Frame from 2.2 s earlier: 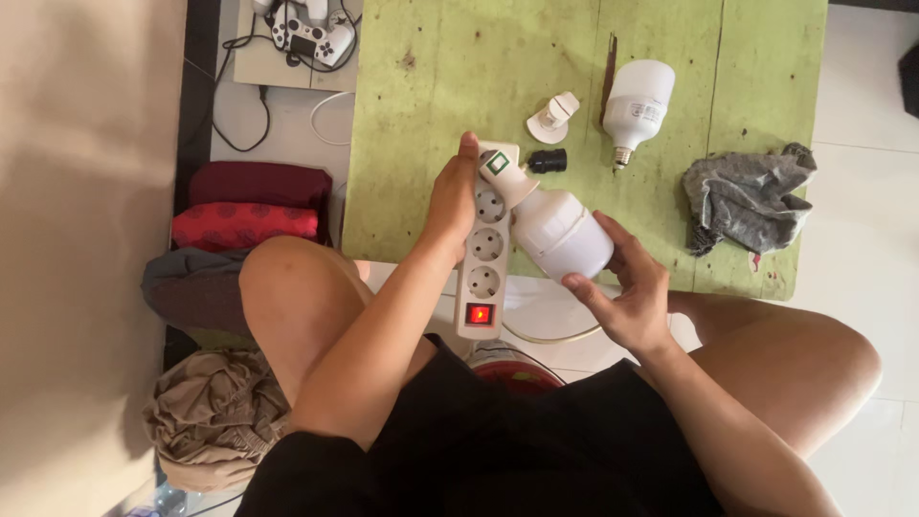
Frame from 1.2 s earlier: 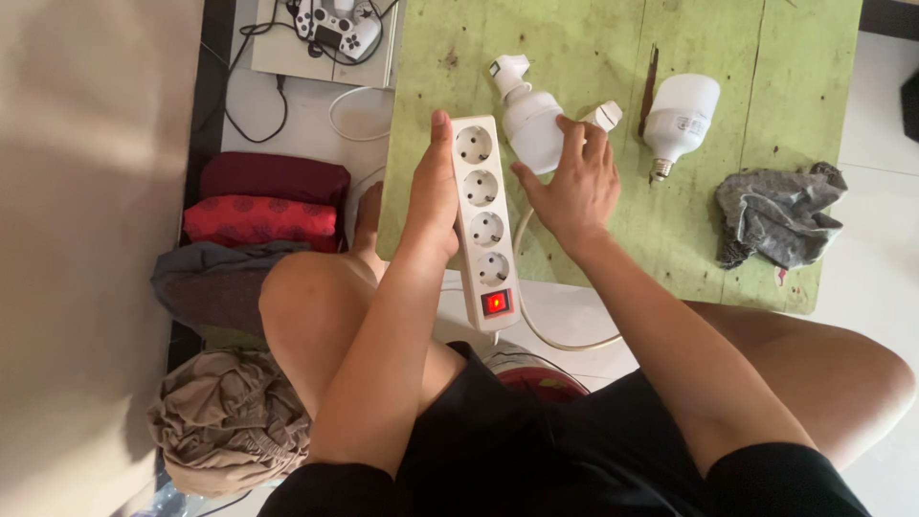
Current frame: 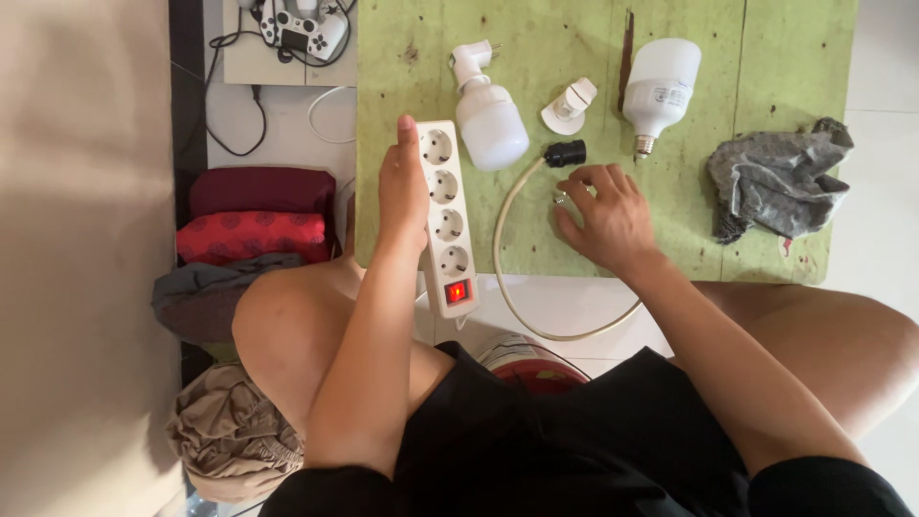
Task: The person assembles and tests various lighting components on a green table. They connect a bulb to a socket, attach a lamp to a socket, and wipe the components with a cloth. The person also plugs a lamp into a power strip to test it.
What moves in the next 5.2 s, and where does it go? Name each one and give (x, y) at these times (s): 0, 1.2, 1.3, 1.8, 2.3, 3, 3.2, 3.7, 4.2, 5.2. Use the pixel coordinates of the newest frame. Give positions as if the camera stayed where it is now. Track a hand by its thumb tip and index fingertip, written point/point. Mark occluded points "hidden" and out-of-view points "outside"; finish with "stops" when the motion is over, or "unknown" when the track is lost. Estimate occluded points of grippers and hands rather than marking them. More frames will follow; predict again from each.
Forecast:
white power strip: (447, 218) (437, 215) (440, 217) (439, 196) stops
small white plug-in lamp socket: (569, 106) (579, 110) (593, 129) (608, 215) (596, 196) (602, 208) (605, 210) (590, 189) (588, 190) (603, 205)
small clear glass bulb: (560, 198) hidden hidden (657, 241) (659, 229) (639, 239) (639, 242) (624, 245) (638, 204) (631, 218)
left hand: (402, 120)/(425, 138) (425, 147)/(398, 139) (427, 147)/(398, 134) (576, 237)/(548, 160) (578, 203)/(574, 164) (573, 200)/(585, 186) (587, 204)/(594, 188) (572, 195)/(574, 173) (564, 187)/(580, 169) (581, 210)/(593, 192)
right hand: (562, 209)/(564, 192) (589, 133)/(601, 95) (596, 152)/(614, 112) (614, 238)/(629, 200) (610, 228)/(632, 192) (596, 237)/(618, 192) (599, 234)/(620, 193) (618, 254)/(606, 200) (636, 216)/(651, 188) (637, 213)/(634, 201)

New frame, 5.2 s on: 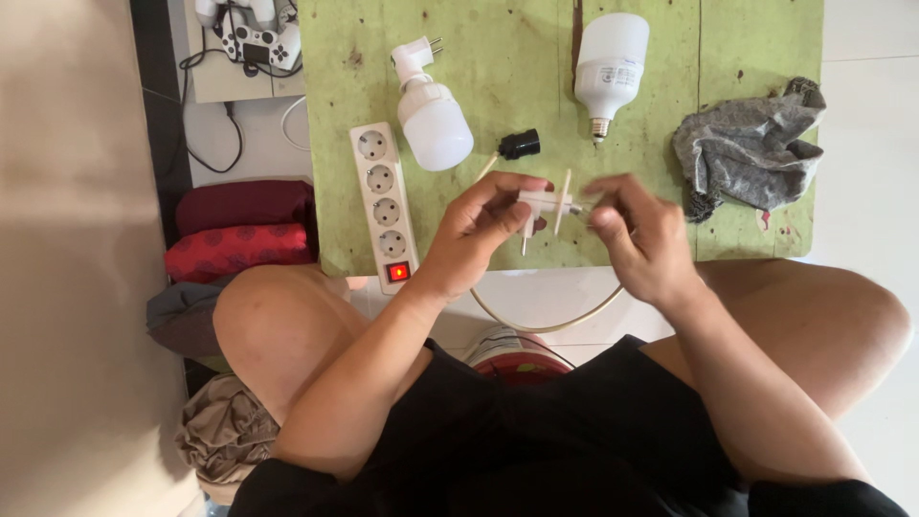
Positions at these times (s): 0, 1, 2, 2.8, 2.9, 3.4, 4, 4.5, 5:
small clear glass bulb: (589, 210) (589, 210) (592, 216) (598, 221) (599, 223) (583, 185) (565, 169) (550, 157) hidden
left hand: (526, 210)/(540, 188) (525, 211)/(537, 191) (524, 212)/(539, 190) (533, 224)/(548, 200) (533, 224)/(549, 202) (539, 224)/(534, 174) (534, 230)/(555, 191) (540, 231)/(534, 161) (540, 245)/(541, 180)
right hand: (590, 207)/(591, 192) (580, 235)/(600, 200) (585, 219)/(590, 184) (573, 228)/(589, 203) (579, 227)/(591, 208) (576, 226)/(619, 168) (558, 235)/(565, 187) (559, 242)/(587, 180) (559, 248)/(570, 197)

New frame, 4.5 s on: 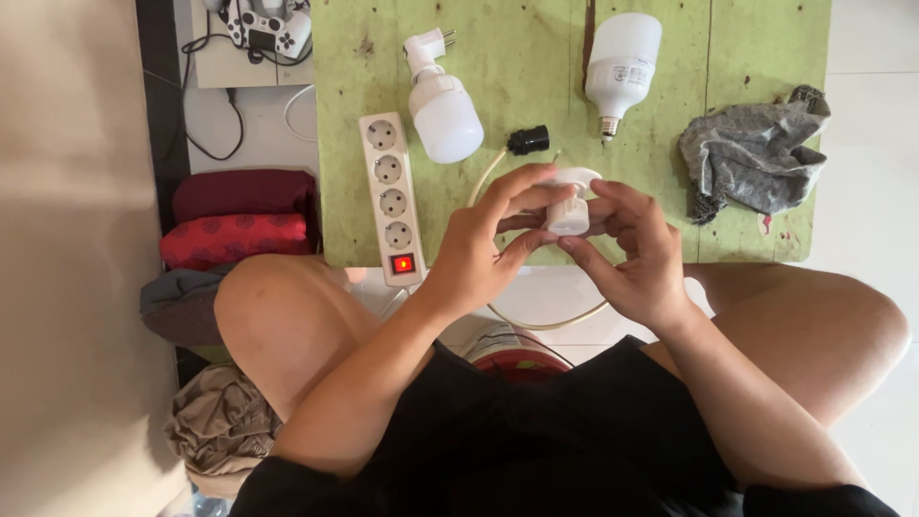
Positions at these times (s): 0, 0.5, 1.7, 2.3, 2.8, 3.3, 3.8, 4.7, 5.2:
white power strip: (392, 198) (392, 198) (486, 254) (518, 304) (504, 287) (501, 293) stops
small white plug-in lamp socket: (569, 205) (568, 215) (601, 195) (572, 206) (570, 206) (566, 207) (574, 210) stops
small clear glass bulb: (563, 159) hidden (581, 145) (561, 165) (565, 171) (560, 169) (574, 167) (571, 164) (578, 169)
left hand: (550, 232)/(548, 163) (548, 247)/(554, 181) (530, 228)/(480, 181) (569, 288)/(540, 210) (563, 254)/(531, 179) (565, 246)/(539, 190) (560, 248)/(538, 195) (563, 240)/(539, 199) (563, 244)/(539, 204)
right hand: (568, 244)/(598, 183) (567, 250)/(580, 200) (593, 227)/(624, 207) (559, 234)/(573, 225) (583, 236)/(585, 230) (599, 227)/(582, 194) (599, 227)/(578, 208) (597, 230)/(575, 215) (595, 244)/(581, 213)

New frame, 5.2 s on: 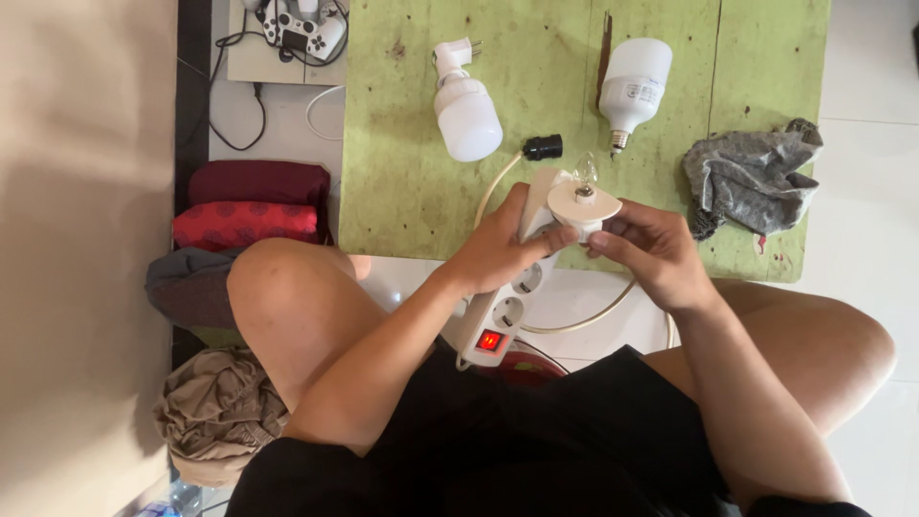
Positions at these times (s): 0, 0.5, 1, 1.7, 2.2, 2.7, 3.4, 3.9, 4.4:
white power strip: (523, 269) (519, 283) (523, 293) (532, 290) (531, 283) (519, 262) (526, 239) (396, 168) (402, 172)
small white plug-in lamp socket: (583, 210) (574, 195) (573, 198) (578, 207) (577, 201) (585, 202) (638, 172) (651, 183) (649, 184)
small clear glass bulb: (586, 172) (566, 158) (564, 161) (573, 170) (570, 164) (593, 175) (657, 139) (672, 153) (658, 154)
left hand: (572, 233)/(548, 203) (561, 202)/(581, 244) (560, 202)/(581, 247) (575, 212)/(568, 224) (573, 213)/(556, 208) (582, 227)/(540, 186) (545, 198)/(526, 162) (376, 124)/(380, 113) (390, 132)/(373, 120)
right hand: (598, 242)/(586, 214) (608, 207)/(585, 199) (584, 232)/(585, 193) (591, 224)/(599, 203) (594, 223)/(592, 192) (596, 228)/(591, 200) (637, 196)/(630, 172) (644, 211)/(651, 178) (636, 208)/(650, 172)

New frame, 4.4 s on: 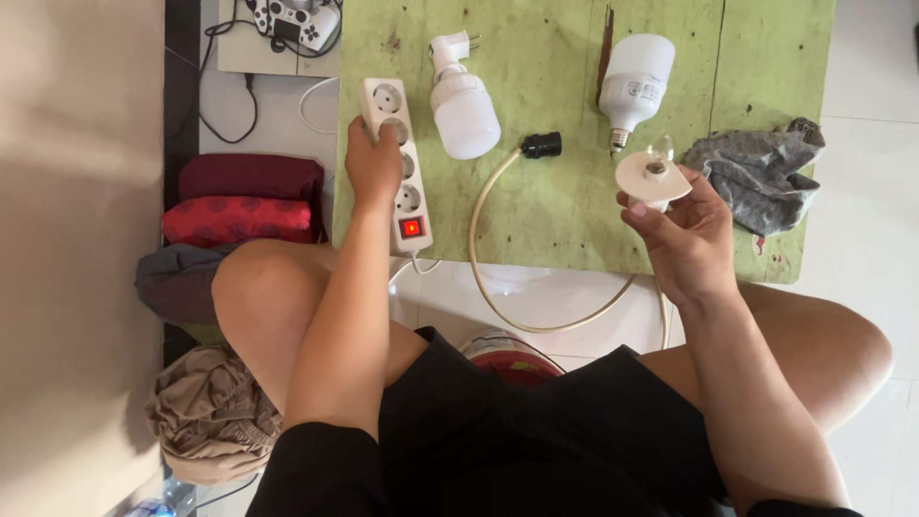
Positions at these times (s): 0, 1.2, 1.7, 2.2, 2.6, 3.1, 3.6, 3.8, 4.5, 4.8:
small white plug-in lamp socket: (650, 182) (548, 100) (528, 102) (549, 98) stops
small clear glass bulb: (661, 152) hidden (535, 73) (562, 69) stops
large white LED bulb: (635, 83) (635, 83) (635, 83) (635, 83) (635, 83) (635, 83) (644, 83) (658, 93) (666, 132) (651, 143)
black bulb socket with cord: (541, 145) (541, 145) (541, 145) (541, 145) (561, 190) (549, 195) (558, 199) (565, 189) (556, 168) (547, 170)
left hand: (386, 125)/(368, 111) (401, 119)/(394, 107) (409, 125)/(403, 108) (445, 135)/(434, 115) (534, 206)/(533, 169) (558, 213)/(557, 178) (568, 212)/(569, 176) (577, 201)/(576, 162) (569, 183)/(562, 144) (562, 189)/(554, 150)
right hand: (637, 208)/(653, 171) (539, 127)/(563, 94) (526, 120)/(542, 101) (547, 190)/(554, 148) (569, 204)/(576, 183) (621, 158)/(659, 94) (615, 120)/(645, 73) (642, 108)/(709, 55) (661, 173)/(738, 119) (703, 178)/(730, 132)

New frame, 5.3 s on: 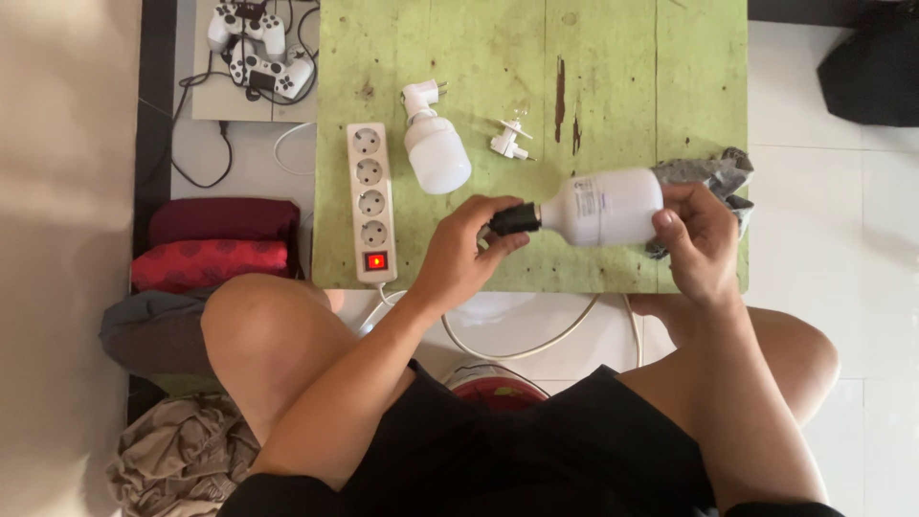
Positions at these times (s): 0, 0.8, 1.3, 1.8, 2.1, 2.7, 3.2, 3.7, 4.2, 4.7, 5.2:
large white LED bulb: (603, 208) (595, 202) (601, 208) (599, 211) (596, 198) (597, 192) (600, 201) (596, 202) (552, 237) (606, 185) (618, 190)
black bulb socket with cord: (514, 220) (512, 225) (515, 223) (514, 221) (507, 215) (509, 214) (518, 228) (515, 226) (521, 223) (527, 219) (538, 221)
left hand: (527, 240)/(518, 203) (526, 244)/(518, 209) (530, 242)/(520, 206) (528, 242)/(519, 206) (524, 237)/(513, 200) (522, 236)/(511, 197) (535, 251)/(522, 219) (530, 250)/(516, 211) (556, 302)/(522, 199) (530, 241)/(521, 202) (543, 246)/(520, 211)
right hand: (662, 210)/(654, 192) (662, 200)/(648, 178) (670, 199)/(655, 183) (664, 199)/(652, 182) (661, 210)/(645, 213) (638, 211)/(633, 174) (639, 203)/(628, 165) (637, 196)/(626, 186) (569, 240)/(587, 199) (661, 182)/(657, 157) (625, 191)/(649, 165)

